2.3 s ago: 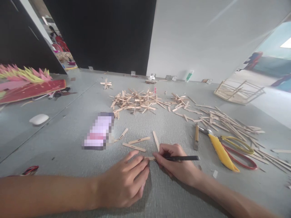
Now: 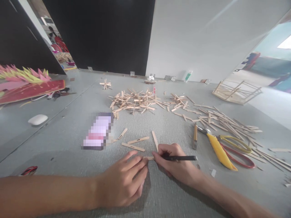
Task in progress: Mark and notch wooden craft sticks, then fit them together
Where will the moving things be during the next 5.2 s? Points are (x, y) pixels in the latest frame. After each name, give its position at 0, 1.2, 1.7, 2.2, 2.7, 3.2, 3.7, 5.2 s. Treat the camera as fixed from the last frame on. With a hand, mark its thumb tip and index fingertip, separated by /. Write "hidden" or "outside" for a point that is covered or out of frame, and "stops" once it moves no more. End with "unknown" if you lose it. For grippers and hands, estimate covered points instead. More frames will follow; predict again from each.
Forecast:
black pen: (179, 158) (179, 154) stops

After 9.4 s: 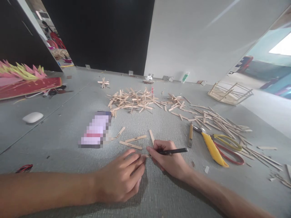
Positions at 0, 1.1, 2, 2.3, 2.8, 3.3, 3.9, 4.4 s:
black pen: (172, 151) (171, 151) (172, 151) (173, 150) (175, 153) (182, 154) stops
left hand: (141, 177)/(147, 167) (141, 177)/(147, 168) (140, 177)/(149, 169) (140, 177)/(147, 167) (141, 177)/(145, 168) (142, 174)/(146, 167) (135, 154)/(141, 156) (132, 150)/(137, 155)
right hand: (147, 147)/(158, 159) (147, 148)/(160, 158) (149, 148)/(160, 158) (149, 149)/(160, 158) (149, 148)/(162, 157) (152, 145)/(161, 158) stops

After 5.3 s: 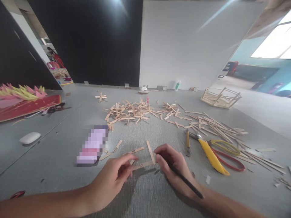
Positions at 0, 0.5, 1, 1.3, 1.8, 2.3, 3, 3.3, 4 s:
black pen: (181, 176) (157, 150) stops
yellow utility knife: (211, 156) (211, 156) (187, 136) (175, 158) (172, 150) (171, 153) (163, 165) (166, 169) (174, 154)
flat wooden craft stick: (143, 165) (144, 172) (141, 179) (138, 178) (135, 179) stops
left hand: (133, 165)/(138, 163) (131, 169)/(140, 176) (125, 169)/(140, 174) (127, 168)/(132, 173) (125, 166)/(139, 160) (126, 148)/(128, 148) (126, 145)/(132, 160) (131, 149)/(133, 153) (128, 160)/(133, 141)

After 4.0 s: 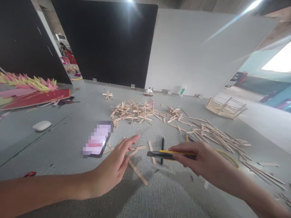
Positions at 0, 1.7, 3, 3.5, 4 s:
yellow utility knife: (175, 155) (178, 163) (170, 164) (167, 167) (164, 170)
flat wooden craft stick: (138, 172) (145, 170) (147, 174) stops
left hand: (131, 156)/(137, 139) (134, 186)/(147, 173) (138, 191)/(149, 177) (138, 192)/(150, 176) (139, 196)/(151, 175)
right hand: (173, 153)/(170, 155) (158, 158)/(159, 164) (151, 163)/(153, 172) (149, 164)/(153, 173) (151, 162)/(154, 175)

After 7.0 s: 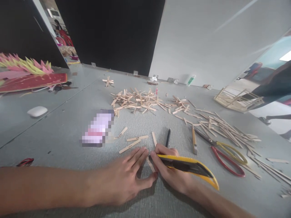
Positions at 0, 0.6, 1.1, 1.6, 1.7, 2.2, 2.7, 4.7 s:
yellow utility knife: (186, 165) (185, 167) (186, 167) (187, 166) (187, 166) (185, 173) (186, 173) hidden
left hand: (141, 190)/(156, 173) (135, 188)/(157, 175) (131, 186)/(156, 175) (141, 191)/(157, 175) stops

